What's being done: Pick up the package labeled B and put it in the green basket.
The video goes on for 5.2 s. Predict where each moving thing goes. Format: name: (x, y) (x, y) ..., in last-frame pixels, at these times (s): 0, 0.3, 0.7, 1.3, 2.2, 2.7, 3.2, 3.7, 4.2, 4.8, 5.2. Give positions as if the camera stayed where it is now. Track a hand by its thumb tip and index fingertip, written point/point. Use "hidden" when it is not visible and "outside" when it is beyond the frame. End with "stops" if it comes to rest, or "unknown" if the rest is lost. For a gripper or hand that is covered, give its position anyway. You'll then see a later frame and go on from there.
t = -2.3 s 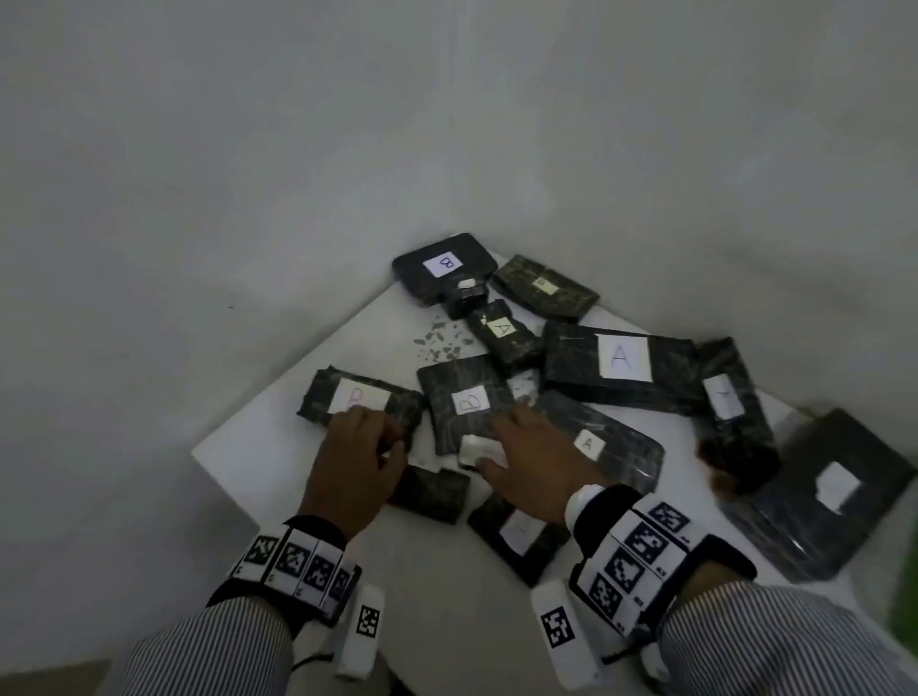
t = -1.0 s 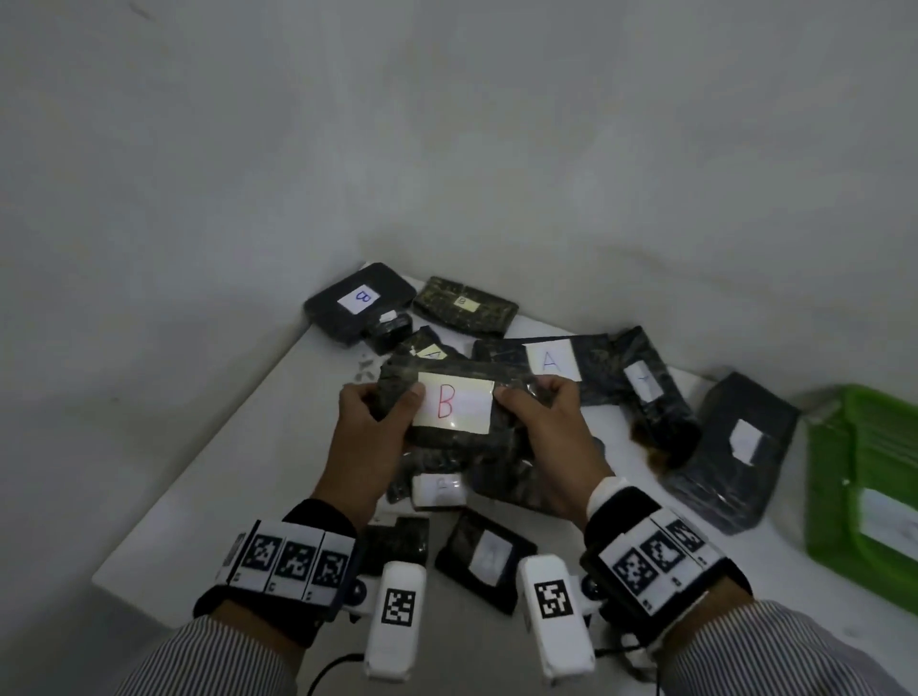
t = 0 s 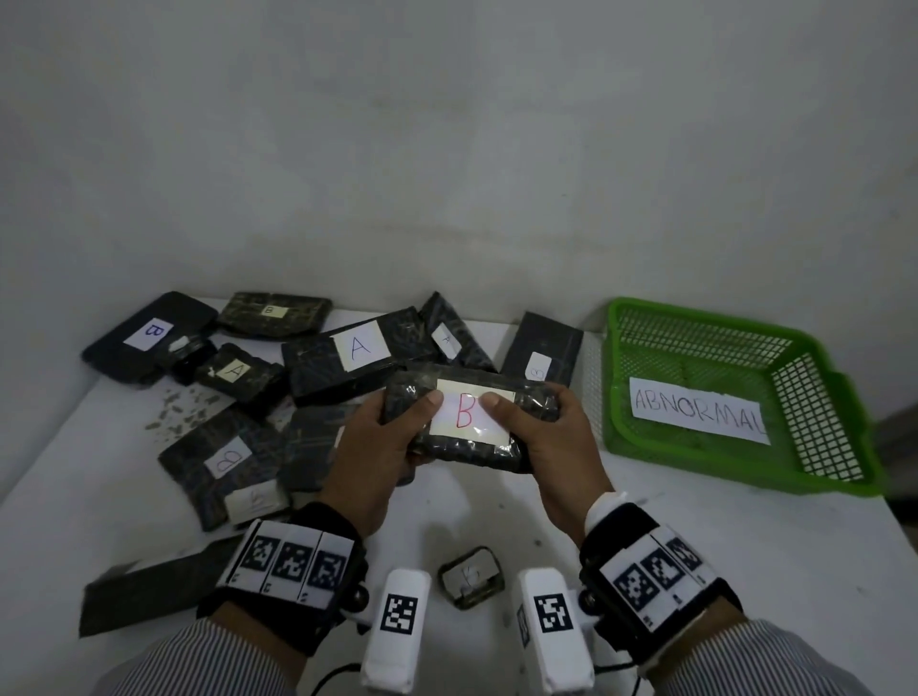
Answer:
black wrapped package with red B label: (472, 416) (468, 411) (452, 426) (456, 443) (474, 445) (477, 426) (469, 427) (462, 426) (474, 425) (485, 423) (479, 430)
left hand: (437, 394)/(436, 392) (434, 391)/(426, 379) (449, 411)/(449, 398) (444, 403)/(454, 400) (447, 392)/(468, 399) (478, 388)/(451, 399) (457, 381)/(465, 397) (456, 393)/(470, 404) (460, 376)/(474, 396) (474, 384)/(466, 401) (470, 406)/(477, 410)
right hand: (485, 407)/(515, 388) (475, 404)/(502, 387) (474, 408)/(493, 392) (456, 441)/(451, 427) (466, 443)/(449, 434) (471, 444)/(463, 430) (479, 438)/(471, 427) (479, 427)/(467, 436) (477, 435)/(487, 415) (474, 440)/(467, 423) (471, 446)/(459, 430)

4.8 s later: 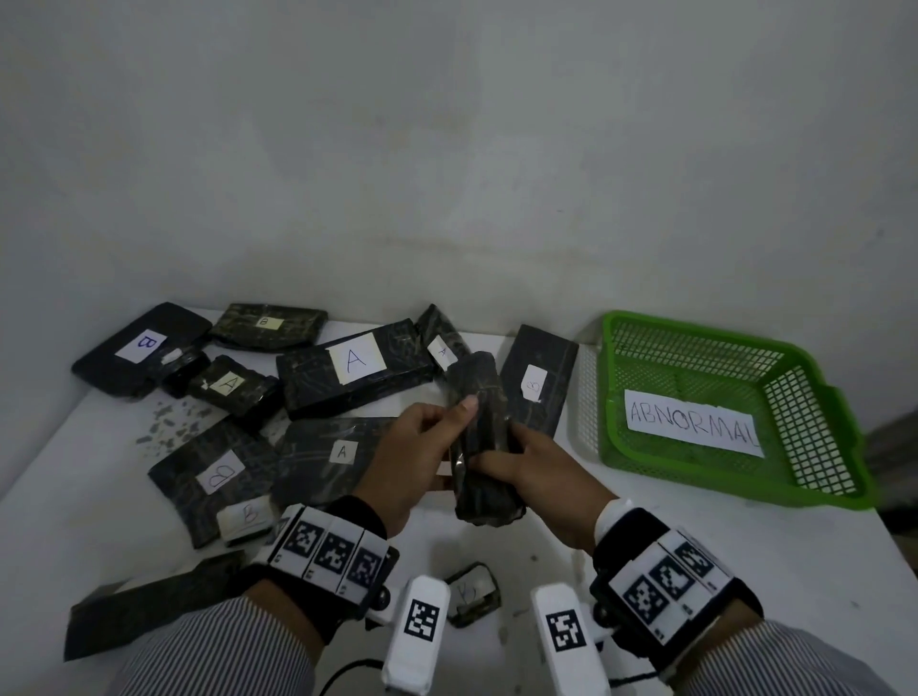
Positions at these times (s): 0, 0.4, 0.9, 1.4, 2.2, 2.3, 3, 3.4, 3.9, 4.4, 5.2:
black wrapped package with red B label: (482, 439) (475, 446) (479, 457) (472, 433) (474, 429) (471, 426) (465, 427) (480, 421) (572, 426) (680, 390) (640, 378)
left hand: (470, 400)/(463, 416) (467, 422)/(473, 425) (480, 450)/(468, 407) (481, 452)/(473, 391) (469, 421)/(460, 402) (461, 424)/(459, 403) (447, 405)/(442, 406) (445, 388)/(428, 393) (525, 408)/(552, 397) (641, 383)/(645, 376) (612, 386)/(605, 370)
right hand: (470, 456)/(464, 438) (468, 462)/(455, 446) (472, 491)/(466, 447) (476, 423)/(456, 427) (477, 428)/(486, 410) (474, 436)/(487, 408) (468, 446)/(479, 404) (491, 454)/(511, 428) (590, 484)/(607, 414) (737, 383)/(735, 368) (665, 372)/(675, 385)

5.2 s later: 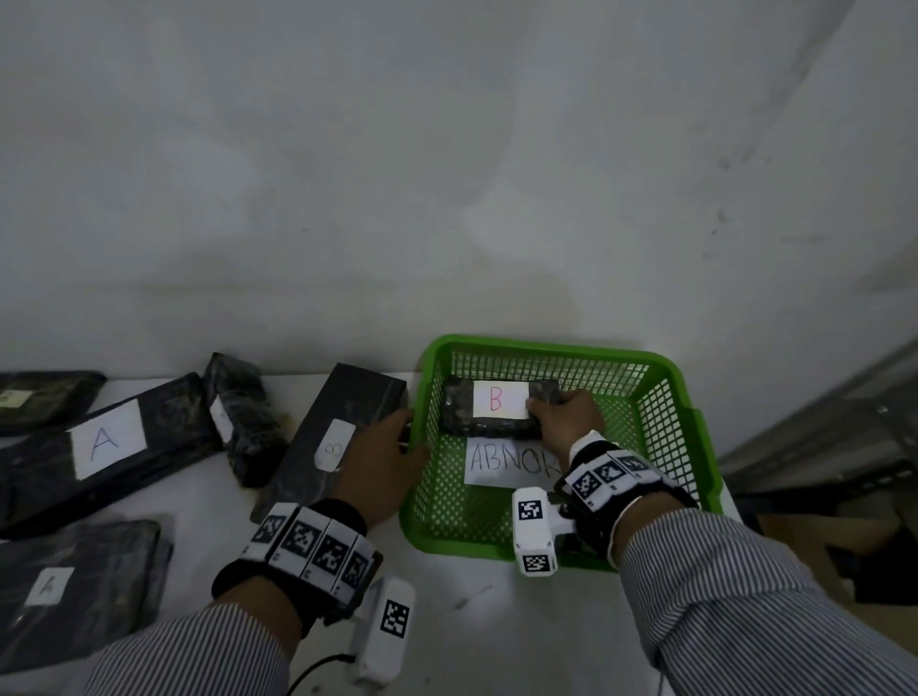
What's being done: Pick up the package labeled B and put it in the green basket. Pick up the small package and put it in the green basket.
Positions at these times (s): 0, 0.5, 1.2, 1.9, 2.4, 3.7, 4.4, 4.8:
left hand: (425, 441)/(424, 417) (332, 474)/(334, 490) outside outside outside outside outside outside/(27, 604)
right hand: (518, 401)/(538, 411) (472, 427)/(476, 446) outside/(231, 691) outside outside/(49, 660) (27, 658)/(36, 662) (25, 608)/(36, 655) (67, 608)/(73, 651)

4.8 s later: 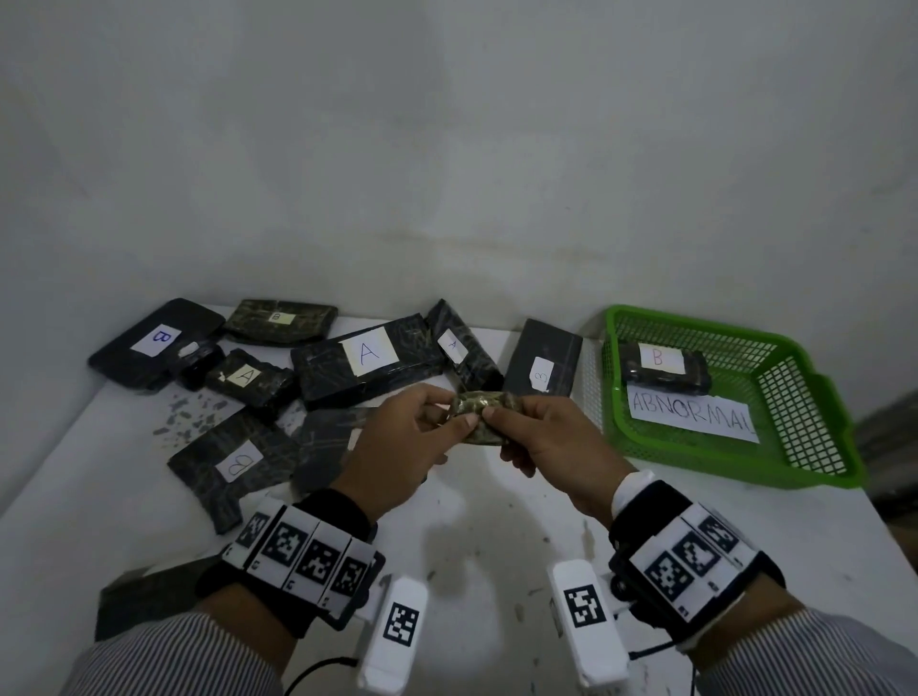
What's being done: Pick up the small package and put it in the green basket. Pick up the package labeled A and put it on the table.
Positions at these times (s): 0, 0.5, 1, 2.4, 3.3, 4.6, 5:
small olive wrapped package with white label: (480, 416) (471, 407) (462, 410) (470, 420) (605, 429) (634, 386) (635, 388)
left hand: (478, 414)/(464, 404) (469, 401)/(464, 394) (450, 398)/(467, 412) (462, 390)/(473, 427) (581, 405)/(592, 432) (610, 386)/(606, 384) (510, 439)/(514, 452)
right hand: (488, 410)/(489, 437) (492, 400)/(483, 433) (475, 414)/(482, 399) (489, 432)/(468, 390) (607, 456)/(609, 419) (642, 382)/(641, 377) (598, 382)/(609, 397)

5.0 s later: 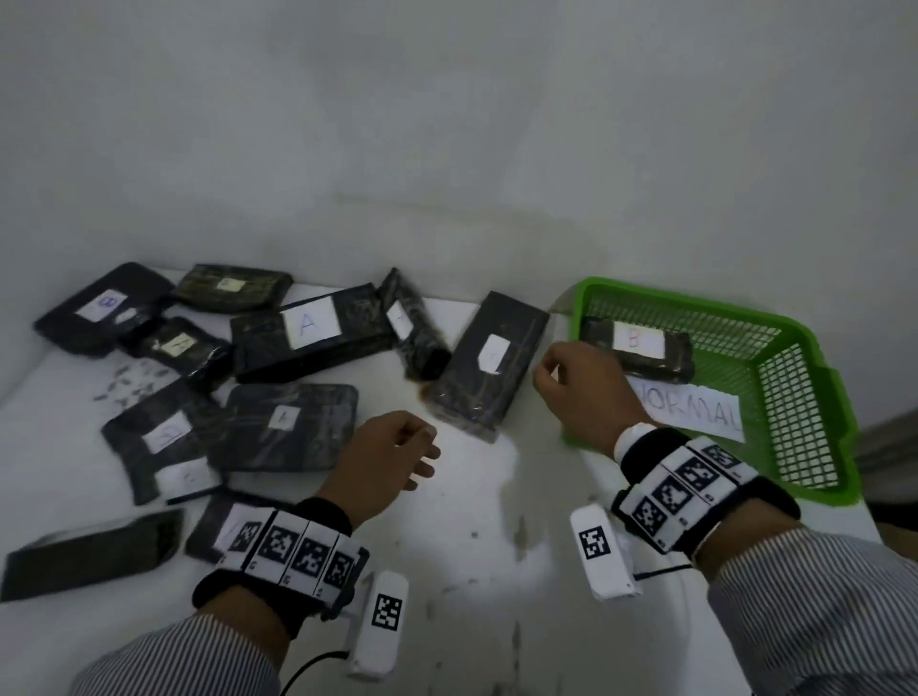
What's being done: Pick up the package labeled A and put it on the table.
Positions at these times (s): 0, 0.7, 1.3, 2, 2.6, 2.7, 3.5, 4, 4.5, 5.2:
flat dark gray package with small A label: (284, 425) (308, 425) (319, 435) (359, 385) (407, 395) (402, 397) (389, 413) (386, 413) (383, 408) (384, 377)
left hand: (427, 428)/(432, 443) (195, 444)/(192, 445) (238, 436)/(238, 431) (280, 381)/(258, 355) (357, 429)/(343, 371) (353, 435)/(340, 375) (339, 407)/(311, 361) (305, 354)/(310, 352) (288, 348)/(312, 361) (311, 359)/(310, 347)
right hand: (537, 369)/(547, 387) (304, 431)/(341, 425) (314, 420)/(354, 425) (341, 384)/(388, 364) (390, 424)/(442, 356) (383, 435)/(448, 346) (368, 403)/(420, 370) (380, 373)/(415, 364) (412, 343)/(415, 356) (362, 375)/(419, 341)

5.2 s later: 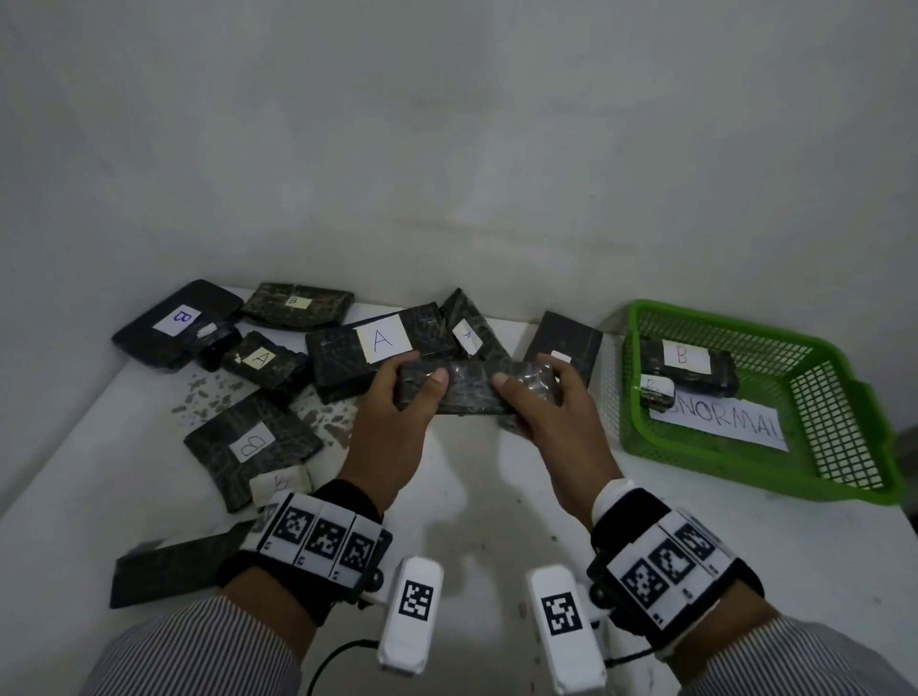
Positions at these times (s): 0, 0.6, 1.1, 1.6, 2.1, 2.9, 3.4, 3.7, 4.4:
flat dark gray package with small A label: (475, 387) (476, 390) (475, 391) (480, 391) (480, 398) (475, 400) (477, 393) (481, 390) (482, 419)
left hand: (439, 368)/(428, 357) (434, 368)/(443, 372) (464, 398)/(439, 374) (462, 384)/(419, 356) (452, 391)/(424, 344) (429, 351)/(420, 357) (439, 378)/(428, 380) (444, 392)/(429, 389) (464, 385)/(479, 395)
right hand: (497, 381)/(525, 352) (493, 371)/(509, 368) (485, 393)/(508, 363) (507, 372)/(546, 353) (492, 391)/(529, 367) (518, 358)/(531, 344) (501, 361)/(520, 347) (475, 385)/(540, 327) (497, 373)/(490, 364)

